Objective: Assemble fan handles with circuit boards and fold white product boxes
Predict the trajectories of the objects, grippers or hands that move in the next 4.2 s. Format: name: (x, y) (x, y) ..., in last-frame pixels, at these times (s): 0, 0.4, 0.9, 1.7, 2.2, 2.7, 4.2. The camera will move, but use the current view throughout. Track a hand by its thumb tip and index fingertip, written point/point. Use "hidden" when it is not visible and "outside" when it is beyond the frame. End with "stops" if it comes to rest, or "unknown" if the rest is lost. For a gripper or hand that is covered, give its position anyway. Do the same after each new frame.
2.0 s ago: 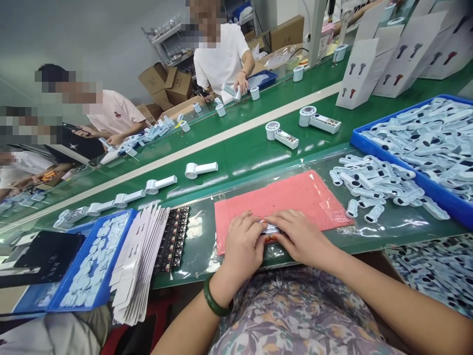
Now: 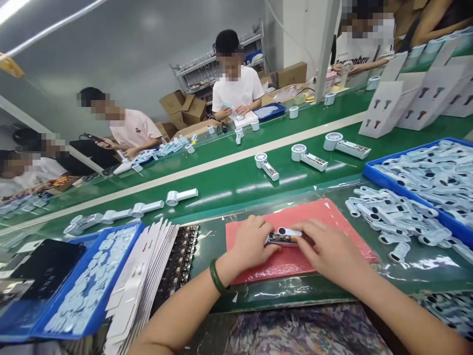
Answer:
light blue handheld fan: (276, 239) (272, 238) (287, 251) (283, 203) (267, 156) stops
light blue handheld fan: (181, 196) (181, 196) (181, 196) (181, 196) (181, 196) (200, 190) (275, 233)
light blue handle cover with black dot: (290, 233) (280, 238) (289, 252) hidden hidden hidden hidden
light blue handle cover with black dot: hidden hidden hidden hidden (384, 238) (319, 237) (281, 237)
left hand: (283, 250)/(276, 236) (279, 238)/(280, 238) (283, 260)/(287, 250) (258, 210)/(267, 208) (236, 170)/(237, 161) (203, 198)/(197, 196) (280, 240)/(281, 240)
right hand: (301, 235)/(292, 233) (288, 234)/(284, 238) (293, 255)/(281, 243) (367, 237)/(364, 231) (381, 233)/(379, 224) (329, 240)/(324, 236) (290, 238)/(286, 240)

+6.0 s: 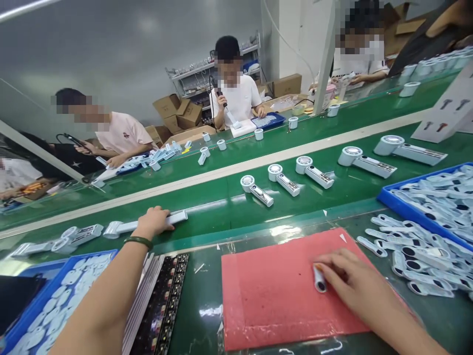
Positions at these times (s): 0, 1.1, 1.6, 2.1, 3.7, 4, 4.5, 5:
light blue handheld fan: (167, 219) (283, 291) (297, 313) (296, 311) (280, 186) stops
light blue handheld fan: (120, 228) (120, 228) (120, 228) (120, 228) hidden (299, 300) (285, 299) (292, 316)
light blue handle cover with black dot: (319, 278) (291, 285) (299, 303) (297, 307) hidden hidden hidden hidden
light blue handle cover with black dot: hidden hidden hidden hidden (323, 278) (328, 294) (294, 288) (292, 310)
left hand: (185, 212)/(182, 204) (289, 294)/(288, 284) (298, 322)/(296, 311) (292, 322)/(298, 307) unknown
right hand: (325, 261)/(321, 262) (301, 289)/(295, 288) (305, 313)/(290, 291) (306, 315)/(288, 293) (332, 283)/(322, 277) (341, 301)/(326, 288) (304, 295)/(303, 298) (301, 311)/(291, 284)

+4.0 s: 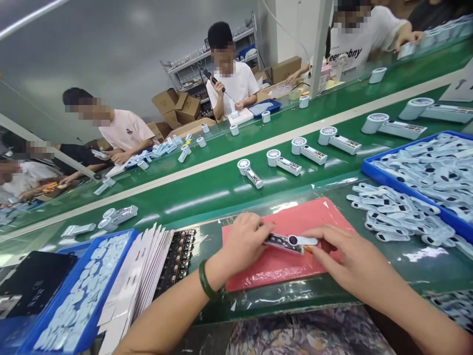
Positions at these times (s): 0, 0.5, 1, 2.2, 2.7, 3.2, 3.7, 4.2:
light blue handheld fan: (276, 242) (266, 241) (273, 254) (241, 176) (248, 173) stops
light blue handheld fan: (122, 216) (122, 216) (122, 216) (122, 216) (135, 207) (170, 190) (288, 242) (279, 236)
light blue handle cover with black dot: (302, 241) (278, 241) (275, 256) hidden hidden hidden hidden hidden
light blue handle cover with black dot: hidden hidden hidden hidden hidden (294, 227) (308, 231) (287, 239)
left hand: (261, 235)/(269, 222) (278, 246)/(277, 239) (276, 259)/(276, 252) (224, 179)/(239, 172) (142, 216)/(138, 213) (178, 201)/(180, 196) (286, 258)/(288, 236) (282, 243)/(285, 239)
right hand: (311, 243)/(301, 237) (286, 246)/(285, 248) (283, 258)/(277, 241) unknown

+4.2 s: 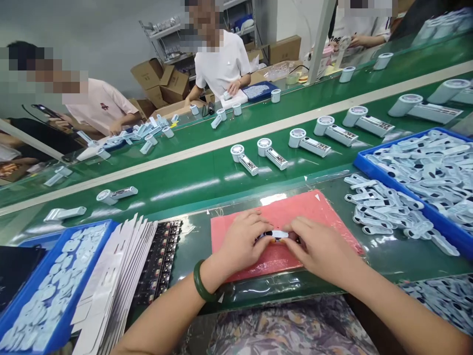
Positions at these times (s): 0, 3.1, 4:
light blue handheld fan: (273, 236) (218, 169) (218, 169)
light blue handheld fan: (116, 194) (272, 237) (258, 232)
left hand: (273, 238)/(276, 234) (265, 237)/(266, 229) (265, 231)/(266, 229)

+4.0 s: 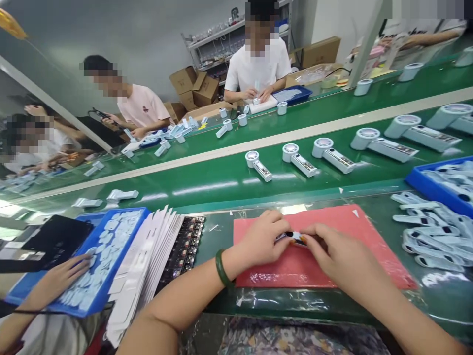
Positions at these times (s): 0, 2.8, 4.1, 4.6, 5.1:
light blue handheld fan: (288, 238) (263, 162) stops
light blue handheld fan: (122, 195) (224, 183) (287, 240) (286, 238) (275, 241)
light blue handle cover with black dot: hidden (329, 230) (287, 241) (286, 238) (282, 243)
light blue handle cover with black dot: hidden (321, 225) (332, 217) stops
left hand: (293, 238)/(294, 236) (226, 195)/(226, 189) unknown
right hand: (308, 237)/(307, 240) (327, 232)/(328, 229) (289, 246)/(290, 243) (281, 243)/(284, 235) (285, 250)/(285, 246)

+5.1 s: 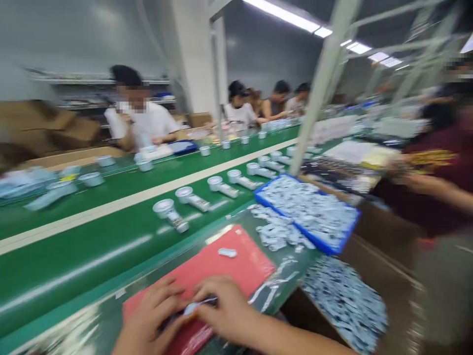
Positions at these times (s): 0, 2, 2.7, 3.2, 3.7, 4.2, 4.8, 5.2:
light blue handheld fan: (186, 310) (180, 218) stops
light blue handheld fan: hidden hidden outside (71, 291) (203, 300) (198, 291) (203, 299) (205, 308)
light blue handle cover with black dot: (228, 252) hidden hidden hidden (253, 260) (204, 284) (208, 296) (213, 301)
left hand: (185, 312)/(190, 305) outside outside (121, 292)/(113, 285) (211, 305)/(200, 289) (204, 294)/(203, 285) (205, 304)/(207, 297) (204, 318)/(211, 304)

